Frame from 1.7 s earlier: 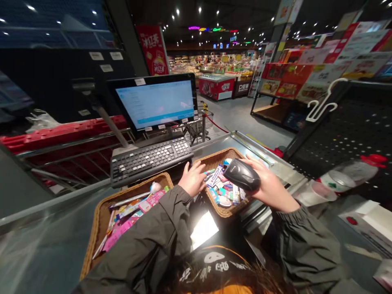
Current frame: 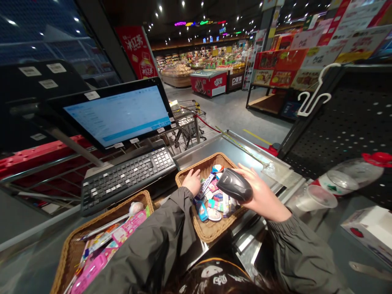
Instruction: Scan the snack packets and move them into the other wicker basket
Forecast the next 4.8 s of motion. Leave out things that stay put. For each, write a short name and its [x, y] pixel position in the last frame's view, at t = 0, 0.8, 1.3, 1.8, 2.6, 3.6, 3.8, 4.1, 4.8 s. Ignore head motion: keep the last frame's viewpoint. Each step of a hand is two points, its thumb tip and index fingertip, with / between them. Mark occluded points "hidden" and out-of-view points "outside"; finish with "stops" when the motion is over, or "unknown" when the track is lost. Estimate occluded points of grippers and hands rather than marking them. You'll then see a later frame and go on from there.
black barcode scanner: [235, 185] [221, 191] [190, 204] [162, 238] [145, 257] [138, 266] [141, 264] [167, 240] [239, 195]
white and blue stick packet: [208, 182] [173, 179] [143, 201] [104, 234] [85, 252] outside outside stops
left hand: [199, 184]/[199, 186] [149, 186]/[151, 196] [105, 218]/[114, 227] [53, 269]/[66, 274] [26, 293]/outside outside outside [103, 287]/[110, 280] [202, 185]/[201, 182]
right hand: [236, 196]/[229, 176] [222, 201]/[215, 183] [196, 215]/[187, 204] [172, 246]/[156, 234] [152, 268]/[138, 251] [145, 277]/[130, 261] [148, 274]/[133, 257] [175, 252]/[161, 233] [241, 207]/[235, 187]

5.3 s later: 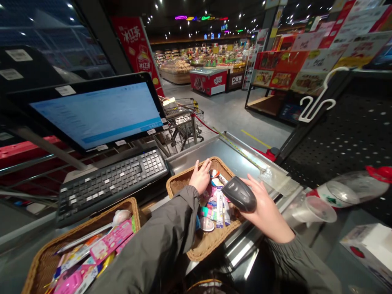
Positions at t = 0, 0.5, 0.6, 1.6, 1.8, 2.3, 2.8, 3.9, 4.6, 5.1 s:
black barcode scanner: [239, 194] [238, 188] [238, 189] [201, 220] [170, 247] outside outside outside [123, 290] [127, 282]
egg-shaped snack pack: [214, 174] [214, 173] [214, 173] [143, 201] [105, 237] [59, 277] [68, 263] [95, 250] [93, 245] [96, 237]
left hand: [209, 177]/[210, 177] [211, 175]/[210, 179] [211, 175]/[210, 179] [112, 217]/[118, 224] [49, 275]/[66, 278] outside outside [61, 272]/[72, 272] [58, 267]/[67, 269] [63, 257]/[73, 258]
right hand: [240, 205]/[236, 185] [240, 198]/[235, 179] [240, 198]/[235, 179] [206, 229]/[195, 210] [177, 256]/[161, 239] outside outside outside/[114, 293] outside/[114, 279] outside/[118, 266]

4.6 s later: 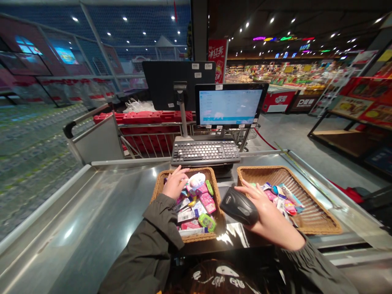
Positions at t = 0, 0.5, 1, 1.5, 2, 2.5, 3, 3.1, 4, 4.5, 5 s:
black barcode scanner: [239, 206] [239, 204] [241, 201] [249, 201] [257, 198] [317, 201] [346, 212] [347, 212] [344, 209] [339, 209] [289, 195]
white and blue stick packet: hidden hidden hidden hidden hidden hidden [286, 208] [286, 208] [284, 208] [297, 177] [247, 171]
left hand: [187, 180]/[188, 184] [187, 177]/[188, 181] [189, 178]/[191, 182] [195, 175]/[196, 178] [207, 174]/[208, 173] [257, 191]/[257, 188] [281, 194]/[281, 194] [283, 196]/[285, 196] [288, 210]/[283, 203] [288, 184]/[285, 185] [242, 174]/[240, 177]
right hand: [243, 216]/[232, 197] [242, 214]/[232, 193] [246, 211]/[235, 193] [254, 210]/[244, 191] [263, 208]/[252, 189] [316, 212]/[312, 191] [347, 223]/[343, 201] [346, 222]/[343, 201] [341, 217]/[336, 201] [336, 217]/[333, 199] [291, 205]/[284, 187]

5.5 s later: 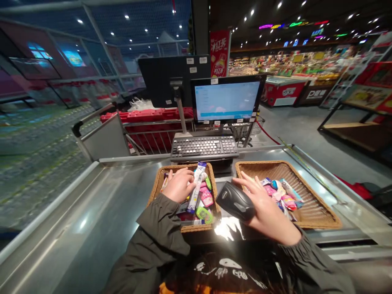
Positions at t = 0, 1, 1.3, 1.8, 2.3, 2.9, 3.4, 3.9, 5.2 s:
black barcode scanner: [236, 201] [228, 203] [227, 204] [223, 204] [243, 200] [316, 200] [324, 200] [326, 197] [335, 202]
white and blue stick packet: [197, 187] [185, 186] [166, 188] [183, 209] hidden hidden hidden hidden hidden
round white snack pack: [261, 212] [261, 212] [261, 212] [261, 212] [261, 212] [261, 212] [261, 212] [261, 212] [285, 191]
left hand: [195, 184]/[193, 189] [183, 183]/[181, 187] [165, 185]/[164, 190] [180, 209]/[181, 211] [196, 205]/[199, 204] [253, 193]/[254, 191] [267, 198]/[268, 198] [266, 198]/[272, 198] [286, 190]/[282, 195]
right hand: [242, 208]/[231, 193] [230, 211]/[223, 195] [229, 212]/[222, 195] [226, 213]/[218, 196] [248, 210]/[239, 190] [313, 211]/[314, 188] [320, 209]/[320, 190] [324, 207]/[325, 187] [329, 211]/[332, 190]

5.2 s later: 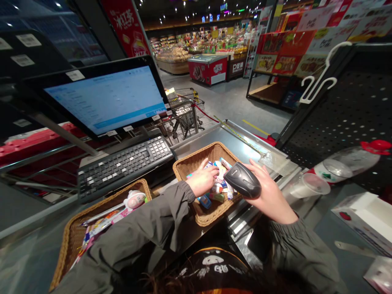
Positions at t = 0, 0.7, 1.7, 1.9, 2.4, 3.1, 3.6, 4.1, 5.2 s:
black barcode scanner: [243, 180] [197, 209] [131, 258] [135, 252] [142, 244] [164, 230] [228, 200] [249, 183] [248, 171]
round white snack pack: [217, 178] [130, 216] [64, 263] [78, 252] [121, 249] hidden hidden hidden hidden
left hand: [216, 179]/[216, 183] [112, 227]/[123, 221] [38, 283]/[52, 274] [54, 273]/[75, 260] [112, 255]/[114, 256] [122, 251]/[123, 228] [176, 205]/[176, 194] [204, 181]/[204, 176] [215, 167]/[216, 168]
right hand: [241, 191]/[239, 170] [199, 220]/[185, 199] [135, 269]/[114, 250] [140, 263]/[120, 246] [148, 255]/[127, 238] [170, 240]/[152, 223] [228, 210]/[220, 187] [249, 194]/[244, 170] [246, 181]/[244, 159]

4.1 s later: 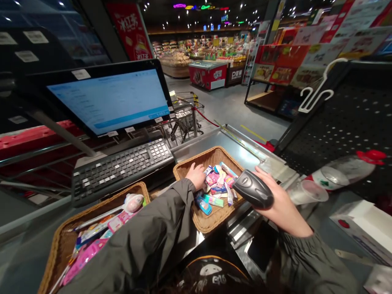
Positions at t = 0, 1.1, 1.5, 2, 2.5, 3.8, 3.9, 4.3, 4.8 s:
black barcode scanner: [253, 189] [251, 177] [248, 181] [194, 195] [143, 219] [125, 238] [129, 235] [139, 227] [166, 206]
flat pink snack packet: [213, 178] [219, 176] [209, 162] [134, 194] [76, 236] [60, 264] [68, 268] outside outside
left hand: [205, 186]/[205, 180] [216, 171]/[217, 172] [197, 160]/[196, 164] [104, 203]/[109, 205] [34, 260]/[46, 258] [25, 285]/[35, 284] [37, 286]/[43, 289] outside [82, 274]/[88, 261]
right hand: [253, 200]/[248, 176] [249, 187]/[247, 165] [246, 190]/[245, 168] [197, 206]/[187, 190] [156, 230]/[136, 220] [137, 248]/[116, 240] [140, 246]/[119, 236] [152, 238]/[129, 227] [175, 218]/[157, 203]

